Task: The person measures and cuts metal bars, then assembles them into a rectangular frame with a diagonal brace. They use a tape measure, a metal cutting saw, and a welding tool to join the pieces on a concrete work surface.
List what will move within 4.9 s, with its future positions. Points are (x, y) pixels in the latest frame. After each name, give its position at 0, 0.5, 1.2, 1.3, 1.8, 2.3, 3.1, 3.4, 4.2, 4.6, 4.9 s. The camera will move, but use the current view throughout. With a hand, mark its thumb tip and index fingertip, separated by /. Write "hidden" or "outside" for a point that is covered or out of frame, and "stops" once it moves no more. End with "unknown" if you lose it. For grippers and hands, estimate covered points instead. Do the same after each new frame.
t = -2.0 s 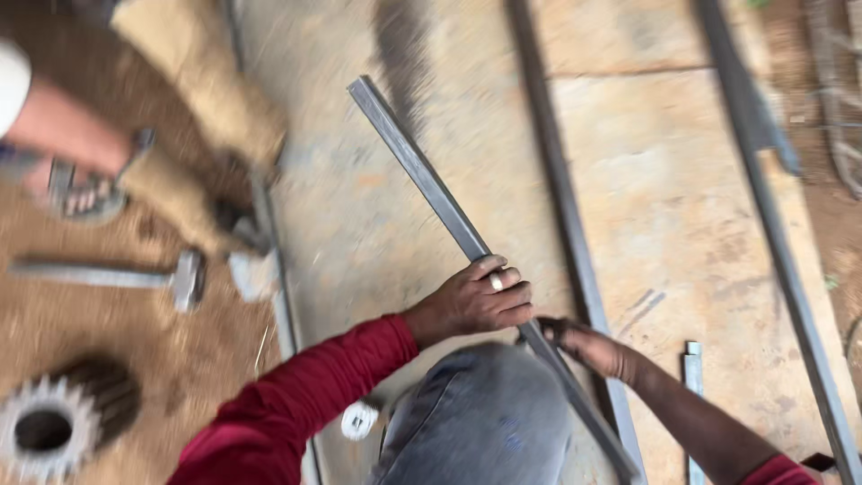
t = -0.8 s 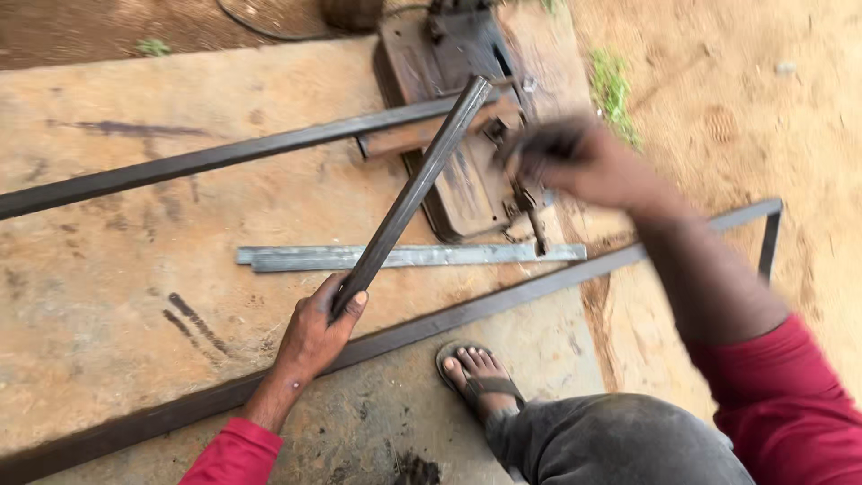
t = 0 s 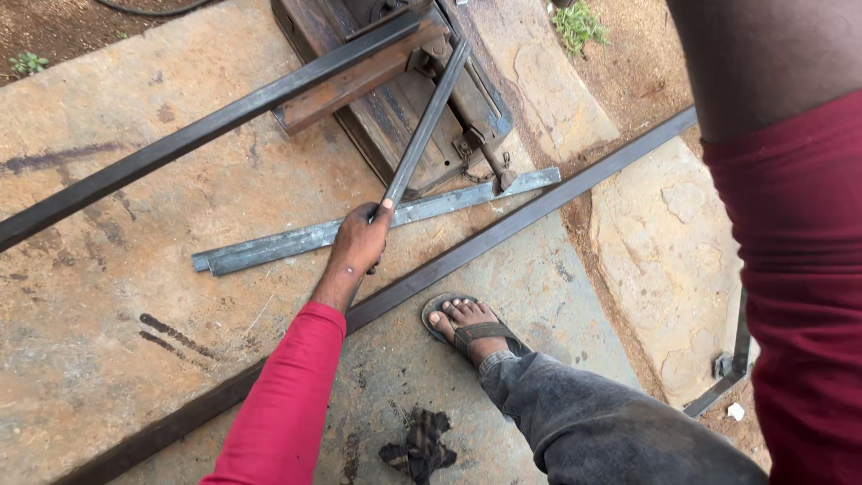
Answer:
short square steel tube: (400, 185) (406, 174) (400, 188) (401, 189) (402, 193) (405, 191) (425, 170) stops
chop saw with red handle: (391, 67) (462, 138) hidden hidden hidden hidden outside outside outside stops
left hand: (393, 200)/(387, 213) (401, 184)/(399, 206) (399, 179)/(399, 204) (400, 180)/(400, 202) (401, 179)/(399, 193) (404, 185)/(394, 188) (420, 192)/(409, 201) (416, 187)/(403, 194) (422, 185)/(411, 192) stops
right hand: (429, 315)/(443, 295) (427, 316)/(440, 296) (428, 318)/(442, 302) (427, 319)/(441, 302) (428, 325)/(438, 308) (430, 333)/(428, 316) (537, 25)/outside (535, 19)/outside (533, 35)/outside stops

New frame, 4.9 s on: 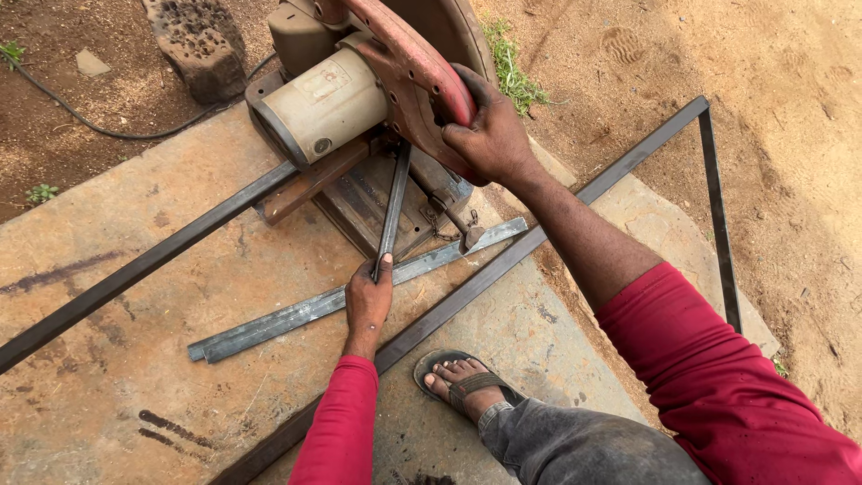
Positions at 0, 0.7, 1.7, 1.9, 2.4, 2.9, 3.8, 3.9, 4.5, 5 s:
short square steel tube: (388, 240) (388, 239) (388, 240) (383, 254) (382, 255) (394, 270) (400, 267) (399, 276) (368, 308) (392, 313)
chop saw with red handle: (374, 94) (375, 97) (379, 81) (379, 90) (346, 52) (338, 40) stops
left hand: (388, 255)/(382, 263) (388, 256)/(381, 266) (389, 256)/(382, 264) (386, 267)/(376, 271) (381, 274)/(381, 285) (378, 278)/(406, 292) (421, 301)/(413, 305) (420, 309)/(416, 310) (386, 370)/(377, 364) (391, 341)/(399, 361)
right hand: (449, 131)/(455, 65) (450, 134)/(455, 66) (456, 141)/(459, 81) (454, 161)/(460, 104) (421, 341)/(416, 320) (417, 257)/(415, 234) (393, 205)/(432, 158) (390, 216)/(429, 167) (357, 274)/(382, 221) (384, 267)/(411, 227)

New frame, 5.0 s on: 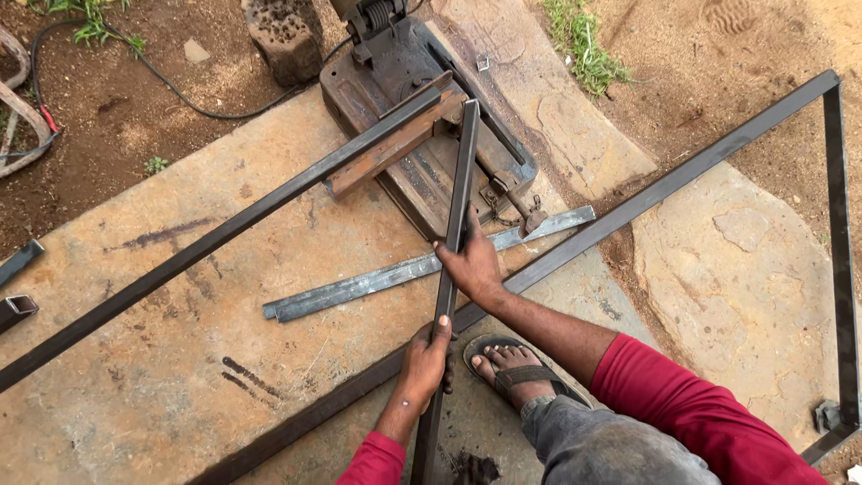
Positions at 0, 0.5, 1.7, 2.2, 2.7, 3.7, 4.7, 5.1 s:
short square steel tube: (446, 296) (447, 303) (426, 217) (414, 204) (411, 199) (407, 202) (256, 330) outside
left hand: (442, 324)/(449, 344) (450, 325)/(450, 346) (426, 276)/(408, 226) (416, 270)/(393, 221) (419, 270)/(396, 221) (405, 261)/(387, 209) (276, 423)/(262, 411) outside
right hand: (440, 250)/(470, 211) (441, 251)/(470, 206) (450, 128)/(440, 112) (432, 117)/(425, 106) (425, 112)/(416, 100) (429, 110)/(423, 96) (240, 316)/(228, 292) outside

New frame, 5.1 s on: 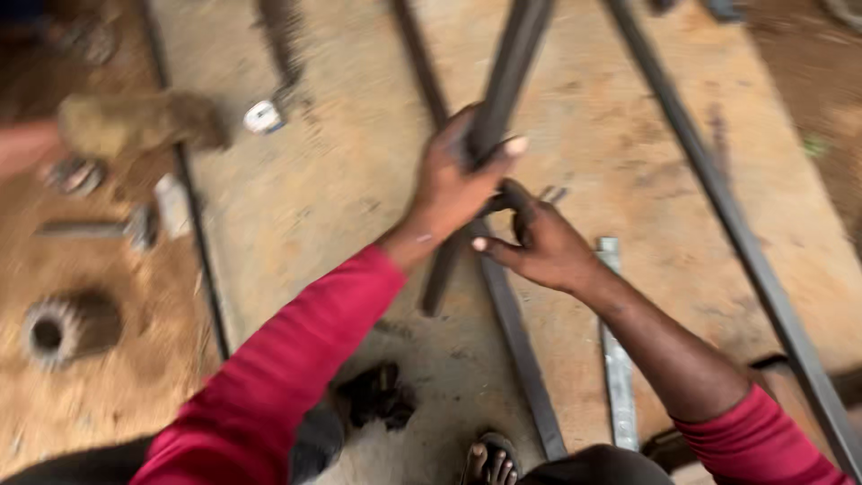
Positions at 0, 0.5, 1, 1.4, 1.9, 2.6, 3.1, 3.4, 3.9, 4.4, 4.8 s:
short square steel tube: (482, 141) (421, 233) (362, 270) (344, 274) (353, 276) (347, 290) (343, 291) (350, 292) (350, 291) (347, 288) (331, 279)
left hand: (516, 149)/(502, 139) (317, 126)/(320, 120) (301, 233)/(285, 245) (299, 232)/(284, 241) (303, 236)/(288, 248) (281, 246)/(274, 252) (276, 246)/(278, 263) (270, 247)/(280, 263) (267, 244)/(285, 258) (281, 248)/(281, 255) (286, 248)/(287, 250)
right hand: (481, 245)/(495, 187) (501, 283)/(480, 247) (440, 291)/(431, 259) (420, 302)/(408, 269) (419, 304)/(409, 270) (401, 322)/(403, 296) (407, 330)/(401, 296) (406, 330)/(399, 296) (406, 328)/(396, 287) (414, 327)/(398, 284) (444, 326)/(440, 310)

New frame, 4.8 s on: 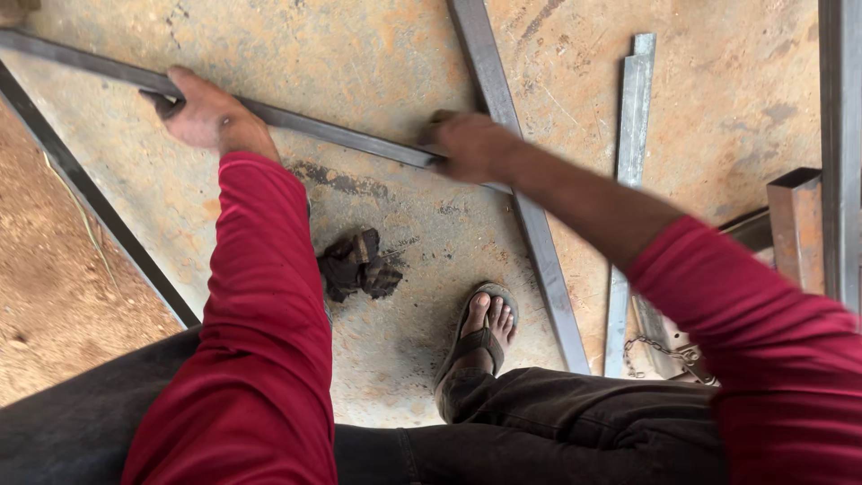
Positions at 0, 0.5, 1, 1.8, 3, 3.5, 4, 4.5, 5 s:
short square steel tube: (263, 115) (300, 117) (289, 114) (282, 113) (276, 139) (252, 123) (252, 123) (237, 131) (257, 103)
left hand: (171, 68)/(174, 74) (178, 56)/(179, 73) (175, 48)/(165, 85) (180, 59)/(162, 72) (186, 82)/(142, 105) outside outside (261, 136)/(243, 80) (230, 98)/(240, 82)
right hand: (432, 167)/(422, 146) (494, 189)/(501, 149) (495, 191)/(500, 150) (487, 186)/(490, 152) (558, 151)/(561, 137) (579, 73)/(583, 39) (571, 45)/(586, 52) (503, 149)/(504, 125) (478, 196)/(480, 155)

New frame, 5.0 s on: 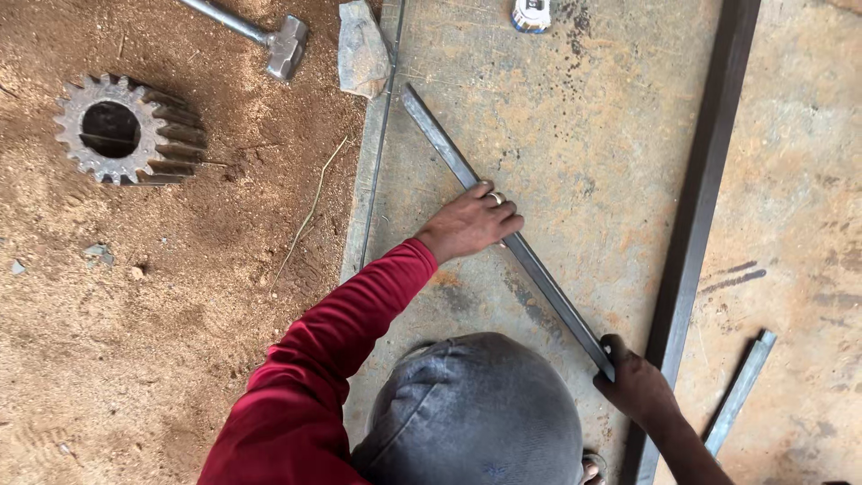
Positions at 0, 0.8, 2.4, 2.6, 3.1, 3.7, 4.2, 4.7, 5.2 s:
short square steel tube: (513, 240) (529, 254) (511, 265) (517, 265) (521, 256) (518, 244) (513, 238) stops
left hand: (493, 224)/(507, 220) (504, 260)/(510, 225) (450, 261)/(440, 226) (445, 258)/(434, 221) (433, 239)/(423, 202) (481, 248)/(477, 211) (484, 225)/(485, 207) (484, 244)/(482, 208) (481, 243)/(479, 210)
right hand: (597, 380)/(609, 349) (603, 355)/(613, 329) (560, 348)/(568, 334) (562, 346)/(563, 333) (562, 330)/(565, 316) (502, 377)/(507, 337) (569, 333)/(597, 305) (581, 333)/(593, 316) (581, 334)/(592, 316)

